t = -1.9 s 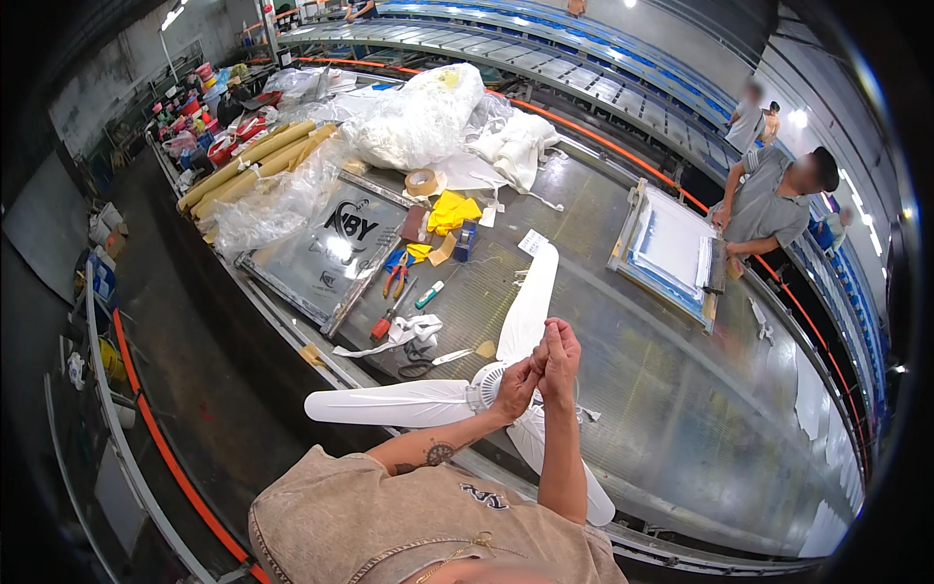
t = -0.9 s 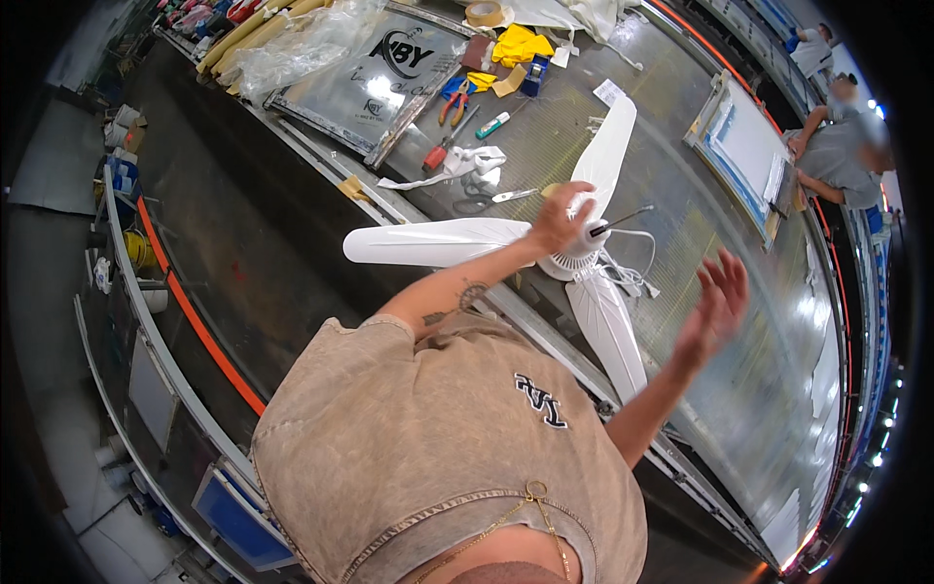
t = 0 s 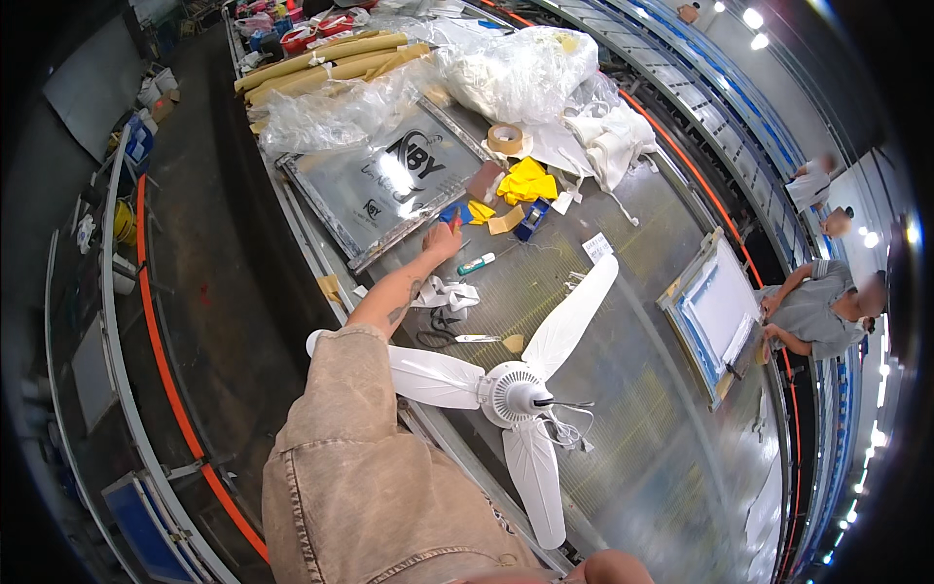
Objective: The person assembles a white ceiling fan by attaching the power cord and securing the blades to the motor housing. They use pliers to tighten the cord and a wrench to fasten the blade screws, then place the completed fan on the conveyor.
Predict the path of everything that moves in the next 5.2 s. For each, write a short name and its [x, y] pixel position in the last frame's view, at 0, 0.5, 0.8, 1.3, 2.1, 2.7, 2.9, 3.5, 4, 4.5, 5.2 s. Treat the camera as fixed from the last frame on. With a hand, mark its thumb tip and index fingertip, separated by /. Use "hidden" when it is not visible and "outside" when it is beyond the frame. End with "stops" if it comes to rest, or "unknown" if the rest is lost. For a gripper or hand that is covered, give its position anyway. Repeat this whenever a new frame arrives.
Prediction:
red and yellow pliers: [454, 223] [497, 348] [540, 490] [557, 476] [577, 483] [568, 443] [568, 438] stops
metal hook rod: [566, 404] [566, 404] [566, 404] [566, 404] [560, 397] [559, 400] [561, 400] [563, 397] [564, 397] [564, 396] [575, 387]
left hand: [458, 234]/[445, 232] [480, 342]/[491, 314] [502, 489]/[521, 451] [587, 403]/[593, 384] [585, 390]/[584, 386] [587, 395]/[582, 386] [590, 400]/[585, 389] [592, 398]/[588, 386] [592, 399]/[589, 386] [593, 397]/[590, 386] [589, 385]/[592, 379]

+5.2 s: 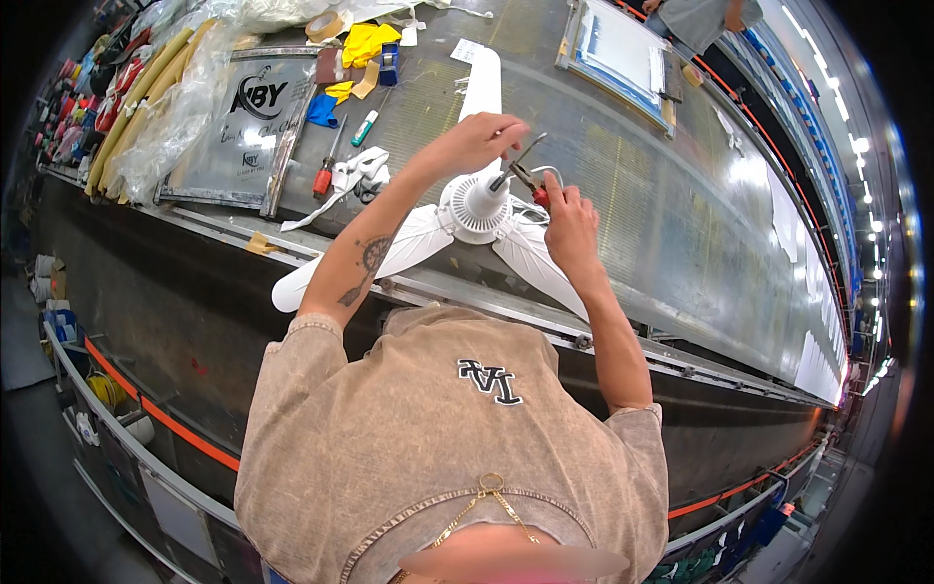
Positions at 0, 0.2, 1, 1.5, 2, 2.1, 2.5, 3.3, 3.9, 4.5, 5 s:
red and yellow pliers: [537, 193] [543, 192] [531, 210] [532, 223] [514, 241] [515, 239] [525, 230] [532, 221] [526, 231] [550, 227] [566, 177]
metal hook rod: [521, 158] [527, 156] [518, 176] [518, 196] [477, 225] [477, 218] [514, 208] [518, 183] [523, 200] [518, 193] [518, 193]
left hand: [525, 136]/[527, 135] [491, 196]/[492, 159] [518, 177]/[526, 188] [521, 186]/[521, 198] [510, 191]/[510, 205] [511, 189]/[511, 204] [507, 191]/[510, 202] [508, 220]/[494, 194] [506, 223]/[495, 200] [500, 219]/[494, 196] [498, 218]/[495, 199]
right hand: [553, 212]/[548, 179] [553, 209]/[551, 178] [530, 224]/[537, 187] [529, 235]/[535, 195] [514, 247]/[513, 216] [514, 245]/[514, 215] [523, 240]/[527, 200] [528, 228]/[524, 202] [520, 238]/[516, 205] [542, 232]/[546, 205] [564, 186]/[577, 165]

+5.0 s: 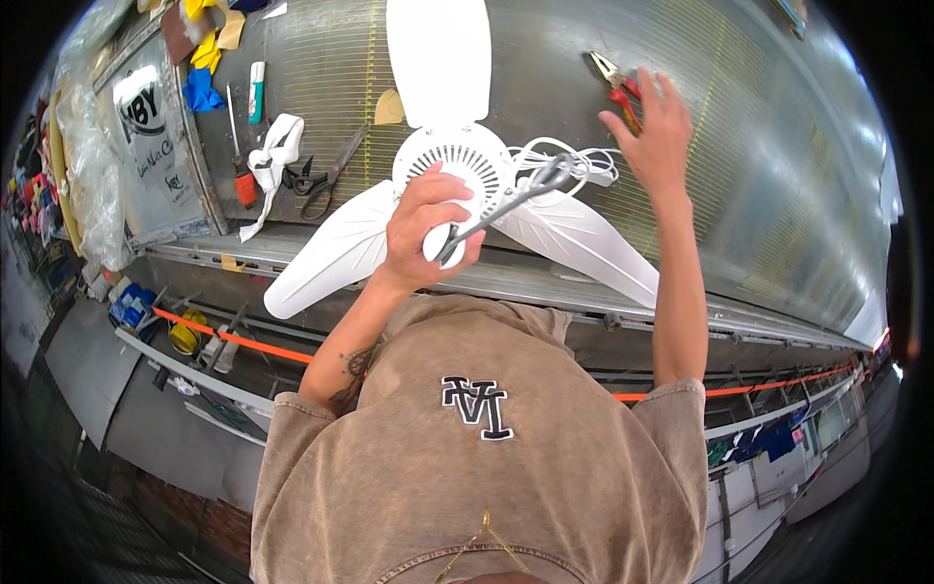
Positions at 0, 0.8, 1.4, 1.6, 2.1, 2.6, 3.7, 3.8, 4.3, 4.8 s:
red and yellow pliers: [620, 91] [624, 93] [624, 93] [624, 93] [624, 93] [616, 71] [534, 329] [512, 345] [502, 339] [500, 334]
metal hook rod: [506, 207] [485, 224] [459, 258] [497, 210] [517, 261] [388, 243] [450, 352] [458, 372] [483, 364] [463, 353]
left hand: [478, 231]/[464, 213] [483, 231]/[473, 215] [481, 228]/[466, 200] [496, 253]/[464, 175] [378, 283]/[415, 246] [367, 329]/[403, 265] [369, 411]/[409, 380] [377, 424]/[414, 393] [399, 442]/[432, 412] [393, 432]/[414, 399]
right hand: [617, 105]/[644, 69] [515, 202]/[526, 189] [484, 225]/[483, 209] [541, 213]/[531, 206] [589, 305]/[585, 270] [621, 110]/[652, 84] [512, 407]/[496, 345] [502, 418]/[485, 361] [493, 408]/[480, 373] [488, 399]/[483, 367]

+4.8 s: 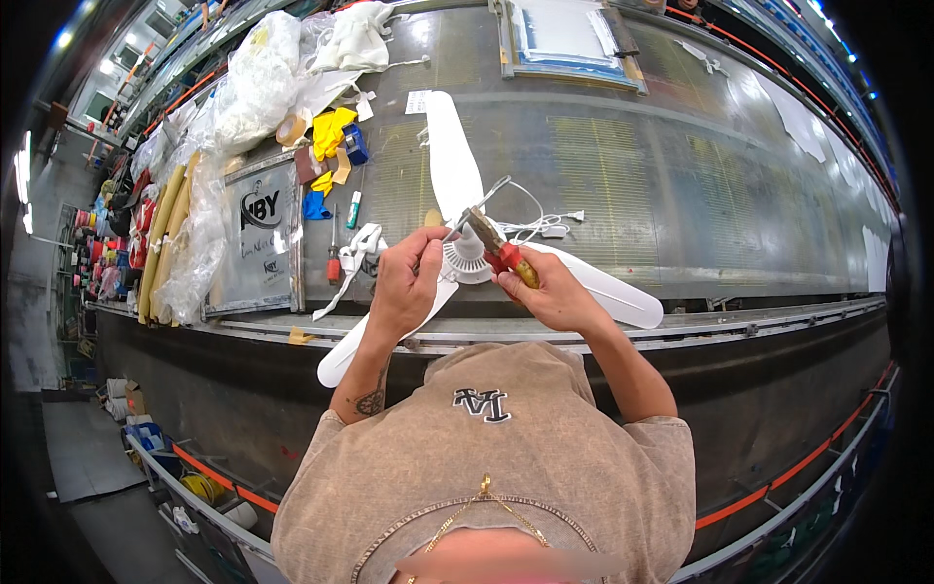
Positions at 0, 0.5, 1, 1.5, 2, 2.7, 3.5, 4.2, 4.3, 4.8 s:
red and yellow pliers: [501, 253] [504, 254] [504, 254] [501, 271] [500, 283] [507, 285] [501, 285] [496, 289] stops
metal hook rod: [473, 210] [472, 210] [468, 213] [470, 228] [464, 250] [481, 250] [473, 252] [470, 254] [468, 253] [462, 258]
left hand: [438, 242]/[450, 236] [440, 246]/[445, 236] [434, 247]/[444, 242] [438, 262]/[447, 256] [442, 263]/[443, 278] [456, 263]/[452, 280] [434, 265]/[443, 284] [433, 264]/[443, 284] [421, 266]/[448, 284] [390, 272]/[450, 285]
right hand: [500, 276]/[493, 264] [503, 277]/[500, 265] [499, 280]/[500, 266] [496, 288]/[502, 264] [485, 297]/[498, 287] [492, 301]/[499, 294] [493, 299]/[491, 281] [489, 304]/[487, 285] stops

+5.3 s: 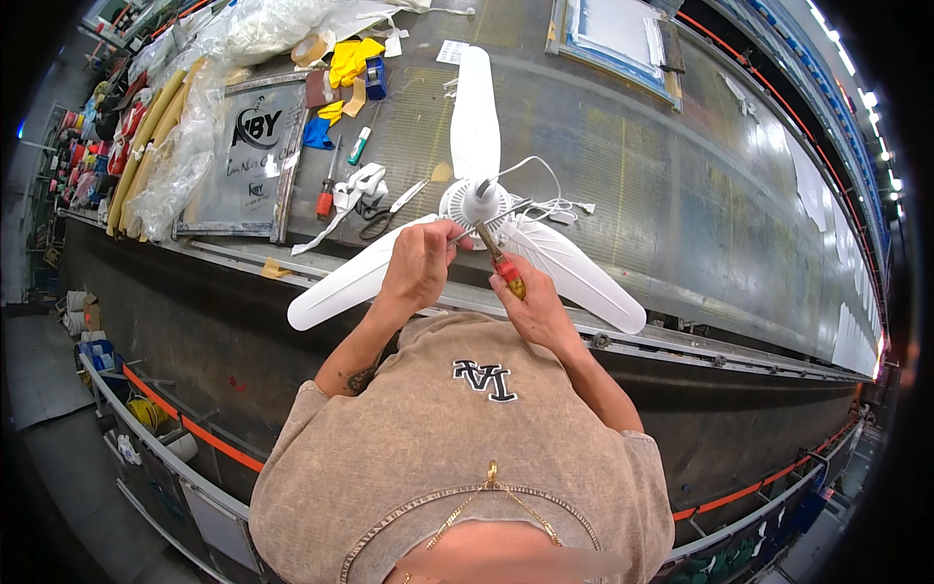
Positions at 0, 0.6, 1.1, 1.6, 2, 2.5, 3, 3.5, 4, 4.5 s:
red and yellow pliers: [502, 264] [504, 267] [508, 267] [505, 259] [503, 261] [502, 267] [489, 282] [487, 287] [484, 286] [480, 283]
metal hook rod: [486, 222] [487, 225] [497, 225] [494, 221] [493, 221] [489, 231] [460, 255] [456, 259] [456, 261] [456, 251]
left hand: [430, 230]/[461, 248] [468, 230]/[459, 253] [479, 230]/[467, 244] [475, 226]/[462, 236] [473, 223]/[460, 240] [490, 242]/[473, 232] [487, 282]/[479, 269] [481, 289]/[477, 274] [481, 302]/[478, 277] [485, 301]/[474, 278]
right hand: [496, 279]/[499, 259] [490, 279]/[499, 272] [497, 275]/[508, 275] [495, 269]/[506, 268] [492, 271]/[501, 267] [488, 277]/[500, 272] [480, 293]/[492, 282] [479, 296]/[490, 282] [480, 302]/[490, 284] [473, 304]/[485, 281]

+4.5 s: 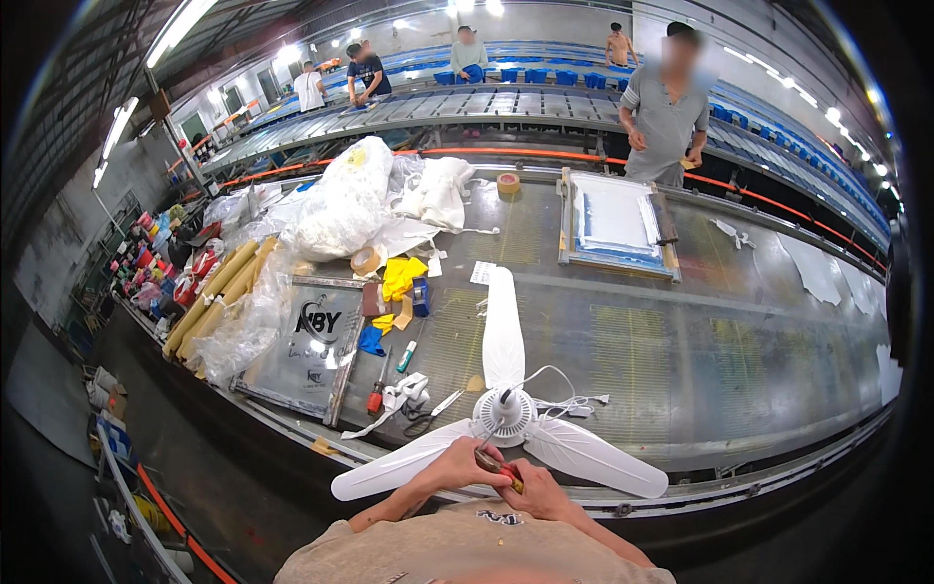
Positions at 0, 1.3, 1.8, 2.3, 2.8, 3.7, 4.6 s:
red and yellow pliers: [504, 470] [517, 479] [524, 470] [521, 461] [524, 469] [530, 477] [526, 477]
metal hook rod: [483, 445] [494, 454] [502, 448] [503, 434] [506, 442] [520, 443] [515, 445]
left hand: [506, 483]/[498, 466] [517, 483]/[505, 473] [515, 472]/[500, 461] [490, 448]/[488, 452] [492, 451]/[487, 458] [495, 452]/[486, 465] [483, 447]/[496, 461]
right hand: [497, 487]/[509, 469] [512, 490]/[519, 479] [521, 480]/[528, 472] [516, 473]/[524, 468] [516, 479]/[525, 475] [521, 485]/[533, 483] [522, 487]/[526, 476]

